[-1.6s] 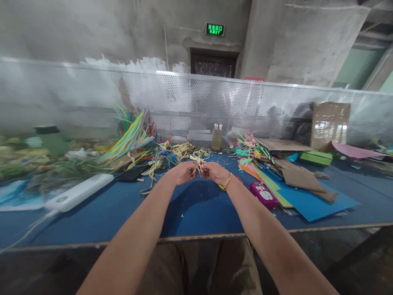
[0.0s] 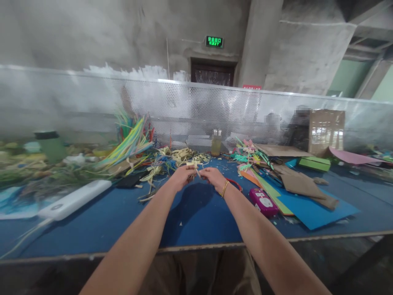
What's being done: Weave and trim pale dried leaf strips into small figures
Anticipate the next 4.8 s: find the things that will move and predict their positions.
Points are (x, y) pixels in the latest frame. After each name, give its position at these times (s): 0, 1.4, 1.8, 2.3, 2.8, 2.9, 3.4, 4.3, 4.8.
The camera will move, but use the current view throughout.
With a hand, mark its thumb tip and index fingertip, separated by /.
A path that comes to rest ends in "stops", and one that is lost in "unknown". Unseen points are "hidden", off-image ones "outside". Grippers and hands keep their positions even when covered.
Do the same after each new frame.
small woven pale leaf figure: (196, 166) (199, 167) (200, 168) (199, 169) (199, 173) (199, 174) (198, 170) stops
right hand: (199, 173)/(199, 175) (200, 174)/(203, 177) (201, 174)/(203, 176) (201, 173)/(202, 174) (201, 176)/(203, 177) (201, 176)/(202, 177) (201, 181)/(203, 179) (200, 173)/(203, 175) (199, 174)/(201, 176)

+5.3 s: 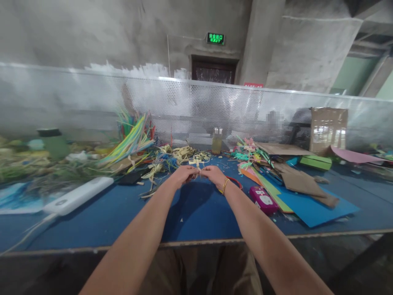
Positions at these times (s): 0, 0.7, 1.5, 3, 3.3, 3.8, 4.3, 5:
left hand: (202, 170)/(197, 174) (200, 173)/(198, 176) (201, 172)/(197, 175) (202, 171)/(197, 173) (202, 173)/(197, 173) (194, 165)/(193, 163) (201, 170)/(197, 171) (200, 172)/(197, 170)

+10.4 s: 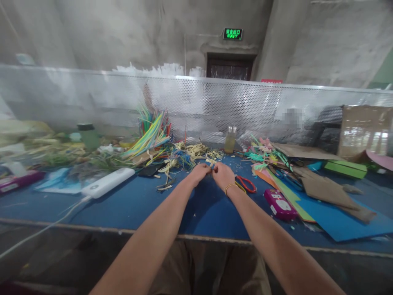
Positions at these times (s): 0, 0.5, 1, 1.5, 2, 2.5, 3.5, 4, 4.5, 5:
left hand: (212, 170)/(209, 173) (212, 169)/(209, 172) (209, 162)/(207, 167) (213, 164)/(210, 169) (208, 161)/(205, 165) (211, 162)/(208, 165) (212, 162)/(209, 164) (212, 162)/(209, 165) (211, 160)/(209, 161) (217, 169)/(214, 167)
right hand: (214, 171)/(214, 171) (214, 171)/(214, 173) (218, 166)/(217, 171) (214, 168)/(213, 173) (213, 169)/(212, 172) (215, 161)/(215, 167) (212, 164)/(214, 166) (212, 164)/(214, 166) (215, 162)/(217, 165) (216, 162)/(217, 164)

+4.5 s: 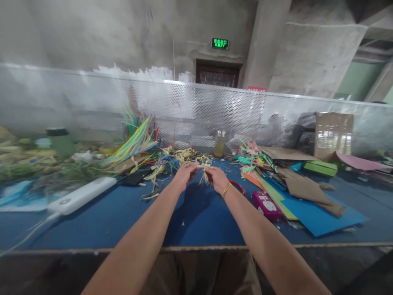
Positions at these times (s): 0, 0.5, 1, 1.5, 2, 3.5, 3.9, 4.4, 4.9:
small woven pale leaf figure: (203, 172) (207, 172) (202, 171) (200, 166) (199, 166) (211, 176) (210, 165) (199, 156) (200, 157)
scissors with red and yellow handles: (235, 187) (235, 187) (235, 187) (235, 187) (224, 185) (223, 171) (227, 170) (226, 185) (224, 183)
left hand: (200, 165)/(198, 167) (207, 174)/(204, 172) (205, 171)/(200, 171) (202, 166)/(201, 167) (199, 166)/(198, 163) (208, 172)/(209, 169) (214, 171)/(211, 173) (201, 161)/(198, 161) (203, 162)/(200, 162)
right hand: (204, 167)/(206, 170) (205, 167)/(207, 169) (203, 169)/(204, 169) (205, 168)/(207, 169) (229, 192)/(230, 186) (215, 173)/(221, 165) (217, 166)/(227, 162) (218, 189)/(222, 185) (216, 187)/(219, 183)

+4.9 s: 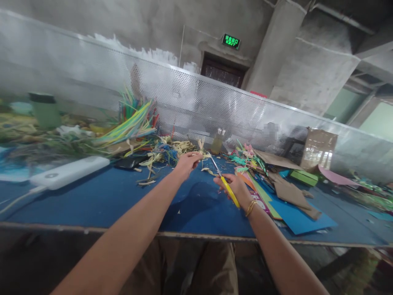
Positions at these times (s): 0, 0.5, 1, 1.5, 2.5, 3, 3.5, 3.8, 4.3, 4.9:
small woven pale leaf figure: (203, 151) (203, 151) (200, 152) (201, 154) (205, 154) (209, 161) (210, 169) (210, 168) (207, 167) (207, 166)
scissors with red and yellow handles: (223, 179) (222, 179) (221, 178) (220, 173) (222, 187) stops
left hand: (204, 156)/(201, 156) (205, 157)/(201, 157) (203, 155)/(199, 154) (200, 154)/(196, 155) (204, 158)/(202, 156) (202, 154)/(200, 146) (209, 166)/(208, 165) (208, 164)/(206, 161) (210, 166)/(207, 167) (211, 167)/(207, 168)
right hand: (215, 182)/(216, 179) (215, 182)/(216, 180) (217, 181)/(221, 176) (216, 176)/(219, 170) (208, 158)/(207, 157) (214, 162)/(215, 163) (213, 165)/(217, 169) (213, 162)/(214, 163) (213, 160)/(211, 161) (211, 162)/(210, 164)

